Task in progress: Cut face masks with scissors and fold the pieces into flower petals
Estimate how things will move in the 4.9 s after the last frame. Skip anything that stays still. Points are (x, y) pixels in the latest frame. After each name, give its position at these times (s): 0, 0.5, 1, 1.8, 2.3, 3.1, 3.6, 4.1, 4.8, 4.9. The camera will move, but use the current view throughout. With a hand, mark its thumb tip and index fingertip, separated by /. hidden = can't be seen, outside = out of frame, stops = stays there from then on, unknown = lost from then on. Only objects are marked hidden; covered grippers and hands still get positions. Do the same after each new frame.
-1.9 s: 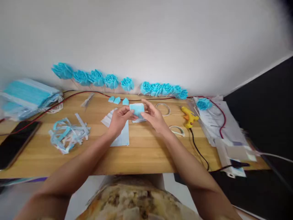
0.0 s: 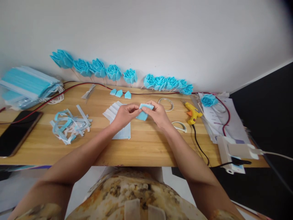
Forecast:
small blue square of mask fabric: (145, 111) (145, 111) (145, 111) (142, 108) (140, 105) (142, 107) (142, 107) (144, 114) (147, 111) (146, 113)
left hand: (144, 110)/(141, 113) (144, 111)/(140, 114) (143, 111)/(140, 115) (139, 105)/(136, 108) (138, 103)/(133, 104) (142, 106)/(139, 109) (141, 104)/(138, 108) (146, 112)/(143, 115) (144, 112)/(144, 112) (143, 112)/(143, 109)
right hand: (142, 108)/(145, 109) (143, 107)/(146, 107) (142, 108)/(146, 108) (143, 109)/(145, 101) (146, 106)/(144, 97) (141, 108)/(142, 106) (146, 103)/(146, 109) (142, 107)/(143, 109) (148, 103)/(148, 105) (145, 105)/(146, 107)

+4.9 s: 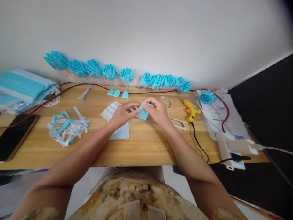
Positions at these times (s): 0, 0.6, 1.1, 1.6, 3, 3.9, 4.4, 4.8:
small blue square of mask fabric: (144, 112) (138, 108) (136, 107) (136, 107) (137, 106) (140, 114) (140, 112) (137, 107)
left hand: (141, 111)/(140, 108) (137, 108)/(136, 111) (135, 106)/(134, 107) (136, 105)/(133, 108) (137, 104)/(132, 109) (142, 112)/(138, 116) unknown
right hand: (142, 104)/(143, 107) (140, 110)/(138, 97) (141, 108)/(138, 99) (140, 107)/(137, 102) (141, 109)/(139, 100) (138, 108)/(139, 110) (138, 108)/(137, 104) (140, 108)/(138, 99)

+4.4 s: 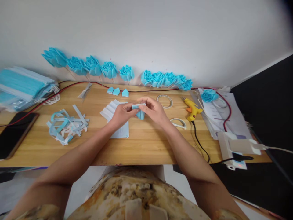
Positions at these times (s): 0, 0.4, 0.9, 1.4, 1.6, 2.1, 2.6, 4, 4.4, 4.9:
small blue square of mask fabric: (140, 111) (136, 106) (135, 104) (132, 101) (130, 99) (120, 92) (119, 92) (126, 96) stops
white-handled scissors: (172, 122) (172, 122) (172, 122) (168, 126) (168, 125) (149, 115) (141, 114) stops
right hand: (138, 107)/(137, 103) (140, 106)/(138, 97) (149, 101)/(146, 91) (172, 130)/(168, 121) (170, 130)/(169, 120) (158, 113)/(142, 115) (149, 111)/(135, 116) (150, 106)/(134, 113) (148, 107)/(133, 113) (147, 108)/(133, 112)

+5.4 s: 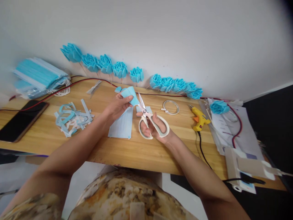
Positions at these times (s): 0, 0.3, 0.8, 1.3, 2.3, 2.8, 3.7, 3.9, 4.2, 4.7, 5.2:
small blue square of mask fabric: (131, 96) (130, 96) (133, 98) (133, 98) (132, 98) (130, 96) (134, 100) stops
left hand: (135, 97)/(132, 95) (135, 96)/(132, 95) (137, 99)/(135, 95) (137, 99)/(133, 97) (135, 97)/(133, 96) (133, 94)/(130, 95) (139, 102)/(136, 103) (139, 101)/(136, 102) (138, 101)/(136, 100) stops

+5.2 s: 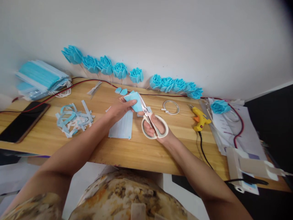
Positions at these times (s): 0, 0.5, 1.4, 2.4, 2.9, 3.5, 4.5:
small blue square of mask fabric: (135, 101) (133, 101) (137, 106) (136, 105) (136, 106) (137, 108) (135, 106)
white-handled scissors: (148, 116) (147, 116) (148, 115) (148, 115) (147, 115) (148, 115) (169, 114)
left hand: (138, 100)/(137, 100) (136, 99)/(135, 101) (140, 104)/(138, 105) (140, 103)/(138, 105) (140, 102)/(139, 105) (141, 103)/(139, 106) (139, 100)/(136, 105)
right hand: (152, 113)/(140, 116) (151, 114)/(140, 116) (153, 112)/(139, 111) (154, 113)/(141, 109) (151, 112)/(141, 109) (153, 112)/(141, 111) (163, 121)/(167, 100)

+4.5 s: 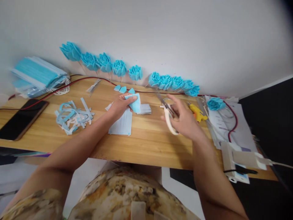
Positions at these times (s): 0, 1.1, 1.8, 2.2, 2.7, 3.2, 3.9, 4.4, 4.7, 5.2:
small blue square of mask fabric: (135, 103) (142, 102) (147, 112) (147, 112) (144, 105) (144, 105) (144, 106) (144, 108) stops
white-handled scissors: (168, 110) (177, 129) stops
left hand: (139, 97)/(135, 102) (143, 101)/(141, 101) (146, 110)/(144, 111) (146, 108)/(144, 108) (142, 101)/(139, 103) (142, 101)/(138, 102) (141, 101)/(140, 101) (144, 104)/(143, 99) (144, 108)/(146, 98) (144, 107)/(146, 99)
right hand: (162, 117)/(165, 97) (145, 103)/(147, 107) (149, 105)/(148, 107) (149, 104)/(149, 107) (148, 106)/(150, 105) (148, 105)/(147, 103) (150, 105)/(150, 104) (151, 107)/(147, 109) (153, 102)/(146, 99) (148, 107)/(147, 108)

